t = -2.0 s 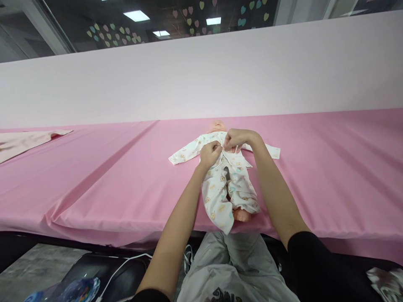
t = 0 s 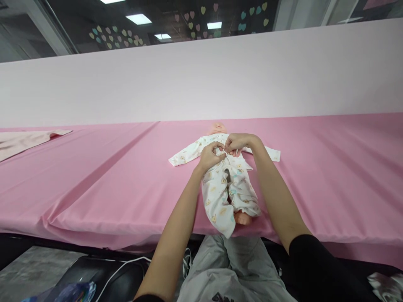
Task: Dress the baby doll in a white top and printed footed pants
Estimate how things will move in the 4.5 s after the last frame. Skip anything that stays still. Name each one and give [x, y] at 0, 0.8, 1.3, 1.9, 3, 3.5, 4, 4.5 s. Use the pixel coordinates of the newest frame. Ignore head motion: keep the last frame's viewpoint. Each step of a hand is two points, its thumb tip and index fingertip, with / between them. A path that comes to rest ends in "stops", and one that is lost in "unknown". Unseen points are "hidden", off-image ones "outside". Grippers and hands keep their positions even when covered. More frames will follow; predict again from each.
white long-sleeved baby top: [220, 143] [222, 146] [224, 154] stops
printed footed baby pants: [227, 191] [227, 191] [228, 185] [228, 196] [235, 208] [236, 206] [232, 217] outside
left hand: [224, 155]/[225, 149] [195, 146]/[189, 139] [217, 147]/[214, 141] [224, 173]/[214, 170] [229, 200]/[221, 179] [236, 226]/[223, 183] [220, 219]/[232, 211] outside
right hand: [226, 155]/[228, 154] [251, 138]/[253, 140] unknown

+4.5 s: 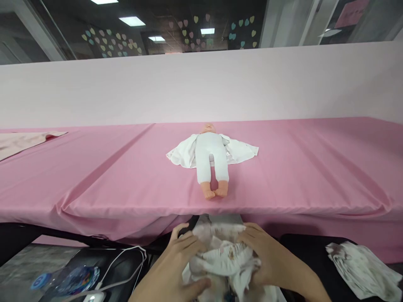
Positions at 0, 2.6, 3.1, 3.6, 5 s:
printed footed baby pants: [224, 262] [237, 241] [237, 238] [250, 239] [251, 235]
left hand: [204, 274]/[210, 259] [245, 249]/[237, 217] [238, 232]/[235, 214] [252, 238]/[249, 219] [231, 221]/[229, 232]
right hand: [243, 273]/[241, 255] [238, 271]/[235, 212] [253, 241]/[258, 247] [256, 228]/[253, 214] [267, 227]/[274, 231]

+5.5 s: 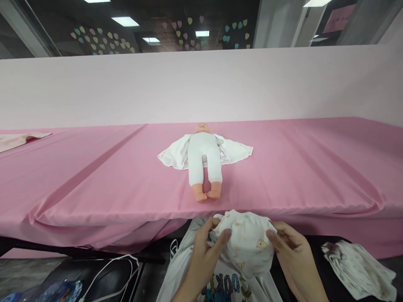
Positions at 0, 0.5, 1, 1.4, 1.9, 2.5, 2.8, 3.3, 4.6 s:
printed footed baby pants: [246, 240] [245, 240] [238, 239] [249, 239] [251, 241] [243, 239] [242, 239] [239, 227] [260, 262]
left hand: [229, 229]/[225, 234] [223, 225]/[222, 235] [231, 231]/[227, 232] [229, 229]/[222, 234] [229, 226]/[229, 234] [218, 222]/[217, 233] [215, 223]/[216, 232] [226, 243]/[224, 229] [245, 287]/[246, 249]
right hand: [264, 232]/[264, 234] [268, 230]/[267, 226] [256, 233]/[248, 221] [263, 231]/[258, 224] [264, 231]/[259, 221] [266, 232]/[265, 218] [268, 231]/[266, 222] [246, 236]/[251, 212] [260, 238]/[272, 251]

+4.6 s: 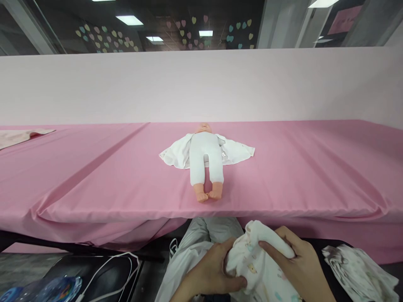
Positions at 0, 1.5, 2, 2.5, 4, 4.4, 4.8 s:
white long-sleeved baby top: [207, 151] [207, 151] [207, 151] [207, 151] [214, 152] [216, 152] [218, 153]
printed footed baby pants: [261, 264] hidden hidden outside hidden hidden hidden
left hand: [245, 288]/[247, 250] [244, 276]/[252, 266] [244, 277]/[252, 267] [221, 251]/[226, 248] [180, 149]/[172, 145] [173, 151]/[171, 145] [169, 154]/[168, 147]

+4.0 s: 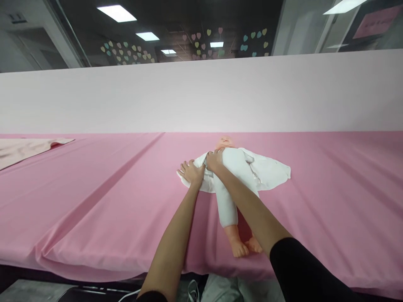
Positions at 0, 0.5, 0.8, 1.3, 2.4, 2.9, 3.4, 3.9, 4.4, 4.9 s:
left hand: [202, 165]/[194, 160] [195, 168]/[193, 161] [192, 172]/[190, 164] [196, 171]/[191, 166] [192, 174]/[193, 167] [193, 175]/[194, 165] [199, 177]/[204, 167] [208, 170]/[205, 166] [206, 166]/[204, 163] [232, 169]/[229, 169]
right hand: [207, 164]/[208, 155] [210, 158]/[208, 155] [213, 154]/[210, 152] [216, 155]/[211, 151] [208, 162]/[203, 159] [209, 160]/[202, 156] [206, 155]/[204, 147] [205, 161]/[204, 154] [222, 160]/[227, 154] unknown

